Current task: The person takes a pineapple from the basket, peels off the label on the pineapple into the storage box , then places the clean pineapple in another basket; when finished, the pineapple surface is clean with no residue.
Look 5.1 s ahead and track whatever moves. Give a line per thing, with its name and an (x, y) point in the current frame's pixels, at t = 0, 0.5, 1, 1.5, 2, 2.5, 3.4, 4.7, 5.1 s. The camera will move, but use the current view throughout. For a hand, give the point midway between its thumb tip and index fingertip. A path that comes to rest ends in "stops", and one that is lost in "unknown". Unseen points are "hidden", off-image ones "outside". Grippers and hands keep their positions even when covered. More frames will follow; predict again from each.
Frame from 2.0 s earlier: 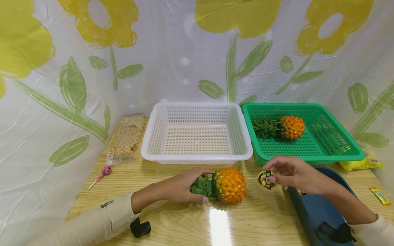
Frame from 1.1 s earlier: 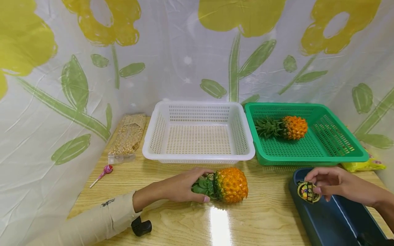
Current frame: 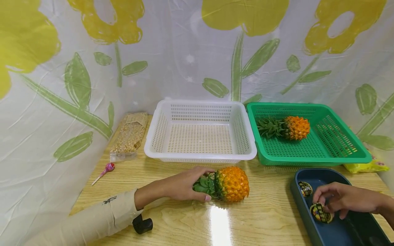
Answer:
right hand: (314, 204) (308, 202) (311, 195) (302, 182) (275, 176) (254, 172) (231, 176) (222, 181) (224, 183)

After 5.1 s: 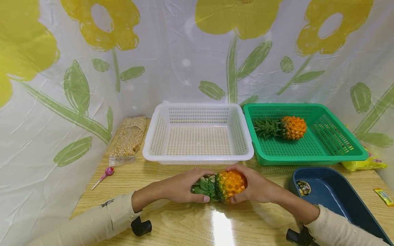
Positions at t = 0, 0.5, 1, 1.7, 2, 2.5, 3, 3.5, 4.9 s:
large pineapple: (223, 186) (230, 188) (243, 187) (259, 179) (267, 172) (278, 159) (287, 146) (297, 139) (302, 132)
left hand: (208, 183) (208, 185) (203, 173) (196, 152) (195, 154) (192, 159) stops
right hand: (223, 184) (230, 185) (243, 181) (263, 171) (271, 164) (281, 153) (289, 141) (299, 133) (302, 125)

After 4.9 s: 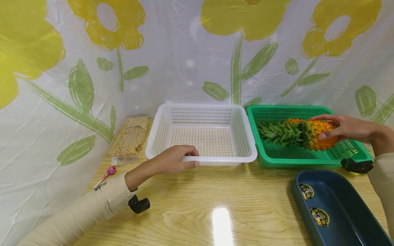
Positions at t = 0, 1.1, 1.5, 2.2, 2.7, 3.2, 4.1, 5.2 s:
large pineapple: (306, 135) (302, 142) (302, 143) (300, 146) (299, 145) (298, 146) stops
right hand: (306, 128) (304, 133) (304, 133) (301, 136) (299, 136) (299, 137) (298, 142) (298, 138)

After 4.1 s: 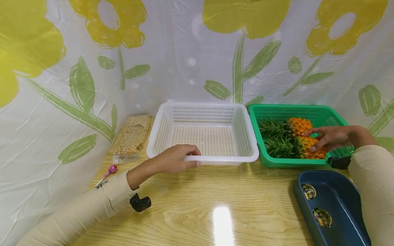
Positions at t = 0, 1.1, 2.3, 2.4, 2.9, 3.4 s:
left hand: (196, 161) (196, 161) (196, 158) (196, 156) (200, 151) unknown
right hand: (300, 141) (301, 138) (302, 123) (298, 122) (274, 125) unknown

